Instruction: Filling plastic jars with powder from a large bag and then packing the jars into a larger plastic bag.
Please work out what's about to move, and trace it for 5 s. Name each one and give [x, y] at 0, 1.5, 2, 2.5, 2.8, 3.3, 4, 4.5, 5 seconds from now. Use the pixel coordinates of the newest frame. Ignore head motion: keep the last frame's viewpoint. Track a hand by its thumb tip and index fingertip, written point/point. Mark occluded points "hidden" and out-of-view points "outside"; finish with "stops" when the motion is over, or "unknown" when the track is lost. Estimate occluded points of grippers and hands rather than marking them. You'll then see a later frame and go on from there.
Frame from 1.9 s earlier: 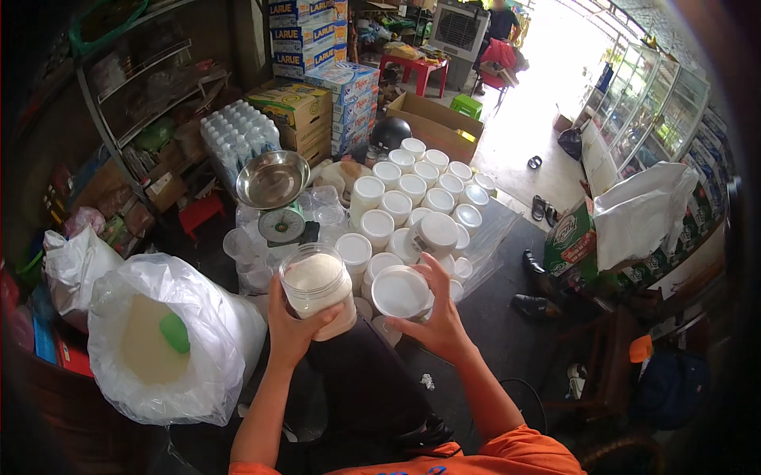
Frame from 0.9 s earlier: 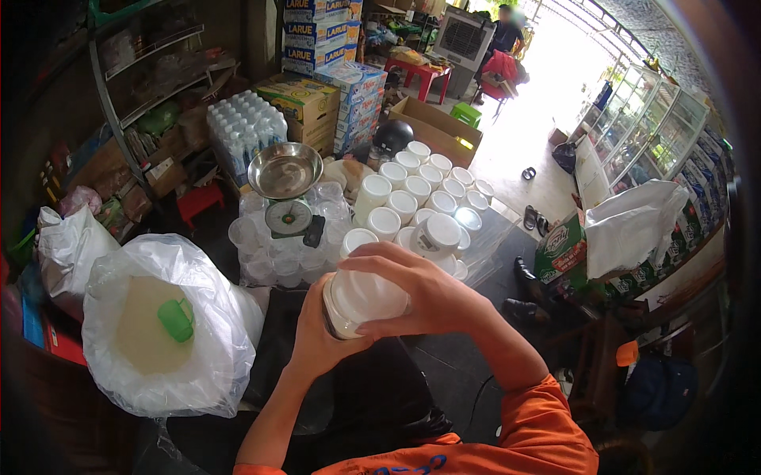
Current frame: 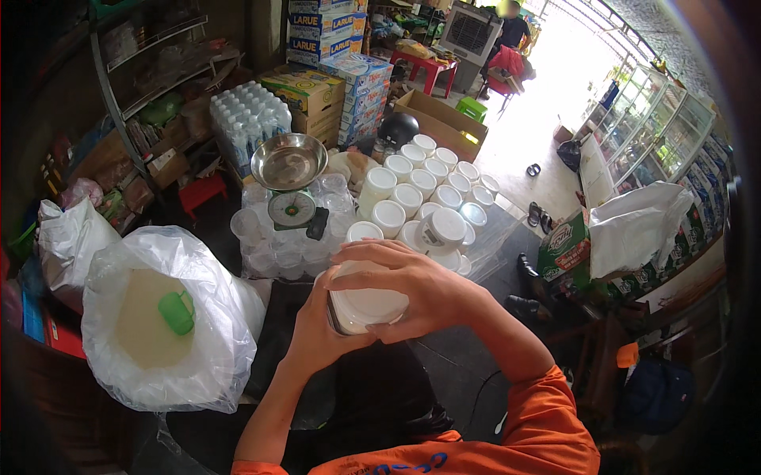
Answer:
clear plastic jar of powder: [359, 304] [353, 319] [348, 320] [323, 338] [321, 341] [349, 325] [354, 317] stops
white jar lid: [369, 293] [360, 316] [353, 316] [307, 355] [290, 366] [351, 324] [361, 313] stops
right hand: [383, 330]/[334, 283] [379, 332]/[355, 265] [382, 325]/[342, 264] [380, 332]/[355, 262] [398, 326]/[330, 288] [349, 318]/[372, 259] [357, 325]/[389, 266] [369, 340]/[322, 297] [357, 331]/[331, 288]

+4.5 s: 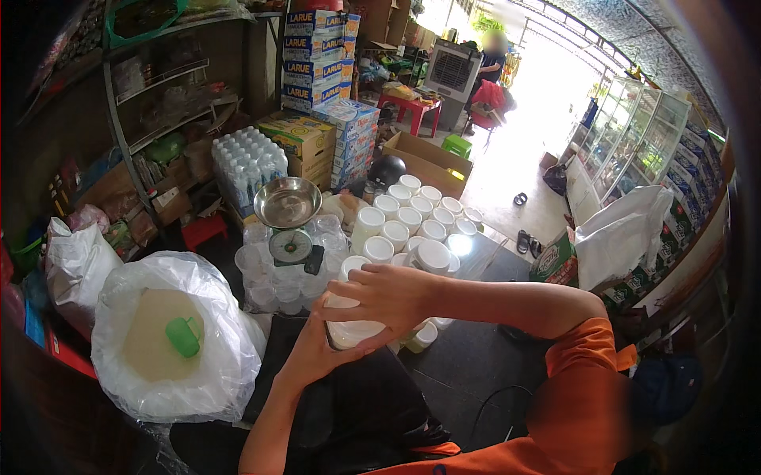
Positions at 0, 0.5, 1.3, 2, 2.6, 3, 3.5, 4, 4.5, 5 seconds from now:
clear plastic jar of powder: [351, 323] [353, 325] [378, 340] [425, 381] [409, 361] [411, 358] [403, 344] stops
white jar lid: [356, 312] [357, 317] [390, 335] [426, 372] [412, 357] [414, 355] [404, 343] stops
left hand: [369, 352]/[336, 290] [377, 343]/[335, 299] [394, 366]/[363, 306] [409, 388]/[408, 360] [404, 387]/[406, 367] [407, 380]/[408, 361] [339, 363]/[341, 348] [178, 474]/[152, 459] outside [186, 474]/[175, 469]
right hand: [362, 349]/[320, 311] [351, 343]/[328, 304] [382, 365]/[370, 312] [420, 382]/[425, 354] [397, 361]/[424, 367] [405, 362]/[417, 364] [434, 305]/[430, 312] [233, 395]/[195, 382] [220, 393]/[200, 395] [285, 367]/[270, 350]

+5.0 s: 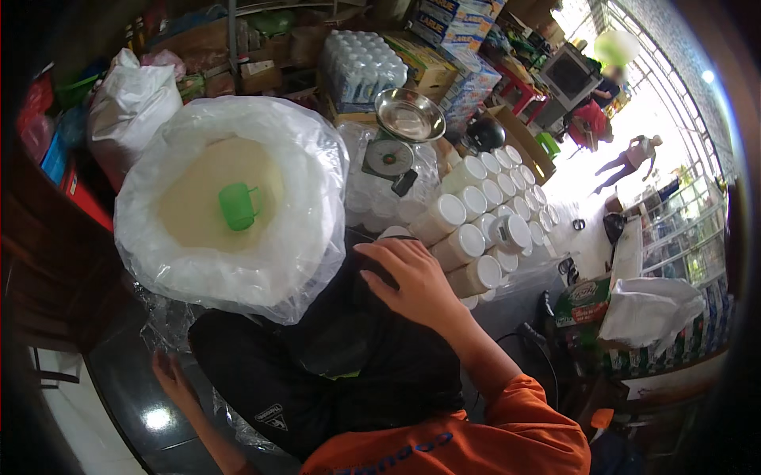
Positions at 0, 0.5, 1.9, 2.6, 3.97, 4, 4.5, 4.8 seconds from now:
green dial scale with steel bowl: [398, 139] [398, 139] [399, 138] [412, 125] [514, 160] stops
left hand: [171, 359]/[159, 350] [373, 326]/[376, 300] [400, 235]/[391, 210] [415, 248]/[399, 216] [411, 251]/[405, 224] [412, 250]/[405, 223] unknown
right hand: [369, 278]/[363, 253] [382, 256]/[382, 238] [391, 172]/[423, 152] [406, 158]/[403, 147] [507, 174]/[510, 162] [506, 175]/[509, 162] [505, 177]/[512, 168] [486, 215]/[508, 199]

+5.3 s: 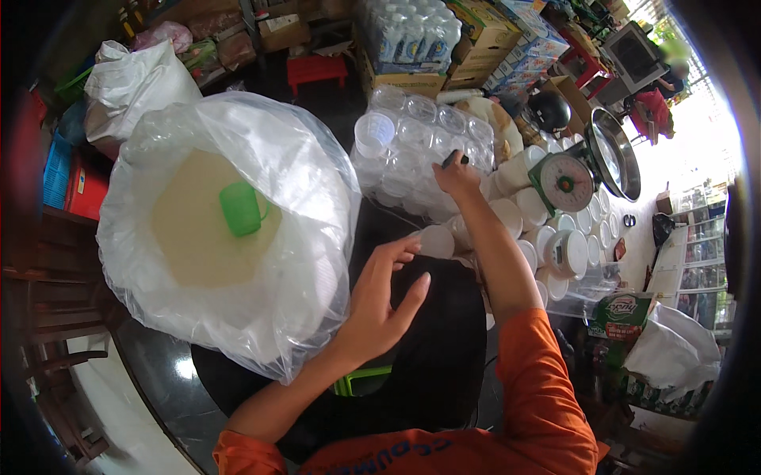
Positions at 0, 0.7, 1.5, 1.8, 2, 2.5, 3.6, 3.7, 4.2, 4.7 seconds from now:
black phone: [453, 160] [520, 224] [595, 238] stops
clear plastic measuring cup: [375, 133] [375, 133] [375, 133] [375, 133] [375, 134] [475, 153] [627, 152] stops
left hand: [425, 280]/[417, 240] [423, 283]/[415, 243] [419, 269]/[414, 233] [418, 265]/[410, 227] [422, 269]/[412, 231] [427, 274]/[419, 233] [421, 260]/[414, 227] [420, 258]/[414, 225] [423, 260]/[417, 225] [424, 270]/[421, 230]
right hand: [435, 167]/[463, 150] [516, 248]/[531, 226] [606, 241]/[618, 235] [489, 204]/[492, 185] [396, 158]/[406, 144] [508, 168]/[508, 165] [637, 172]/[643, 176] [651, 163]/[656, 162] [398, 150]/[420, 109] [400, 196]/[405, 143]

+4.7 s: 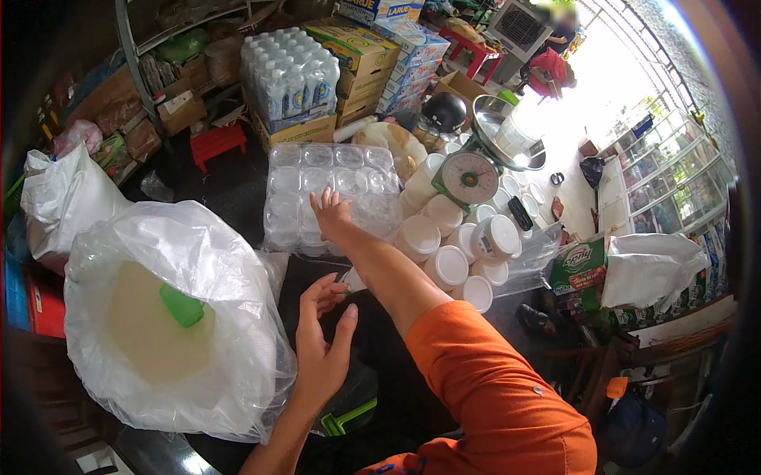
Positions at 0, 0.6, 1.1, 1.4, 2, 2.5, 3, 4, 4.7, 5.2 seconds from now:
plastic-wrapped pack of empty jars: [331, 196] [331, 196] [331, 196] [331, 196] [306, 169] [316, 88] [558, 181] outside hidden hidden
left hand: [350, 310]/[335, 276] [346, 310]/[331, 275] [344, 307]/[329, 275] [343, 306]/[327, 275] [347, 305]/[329, 274] [341, 297]/[323, 267] [323, 336]/[321, 258] unknown
right hand: [323, 243]/[312, 192] [325, 238]/[311, 194] [320, 218]/[311, 194] [317, 217]/[308, 195] [336, 154]/[334, 142] [409, 99]/[406, 90] [576, 209]/[559, 174] [538, 345]/[503, 329] [575, 354]/[522, 348] [574, 339]/[497, 340]

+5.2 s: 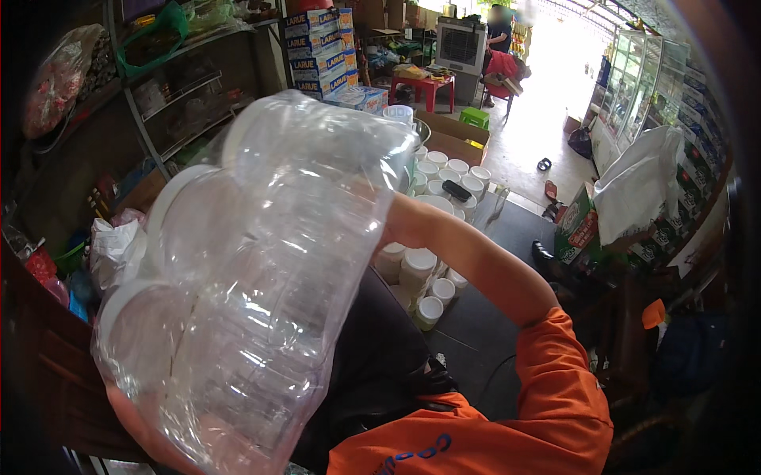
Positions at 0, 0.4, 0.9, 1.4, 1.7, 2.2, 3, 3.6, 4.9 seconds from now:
plastic-wrapped pack of empty jars: [256, 279] [254, 293] [289, 312] [287, 325] [298, 336] [302, 335] [302, 329] [308, 329] [322, 327]
left hand: [161, 425]/[88, 359] [220, 413]/[144, 358] [312, 382]/[254, 359] [295, 373]/[255, 352] [302, 375]/[273, 352] [302, 366]/[268, 338] [302, 338]/[281, 317] [300, 325]/[297, 323] [313, 293]/[297, 286]
right hand: [339, 187]/[325, 217] [307, 214]/[302, 240] [310, 224]/[313, 237] [290, 260]/[299, 257] [288, 288]/[315, 287] [303, 312]/[311, 295] [317, 334]/[306, 317] [315, 313]/[311, 307] [330, 290]/[331, 298]

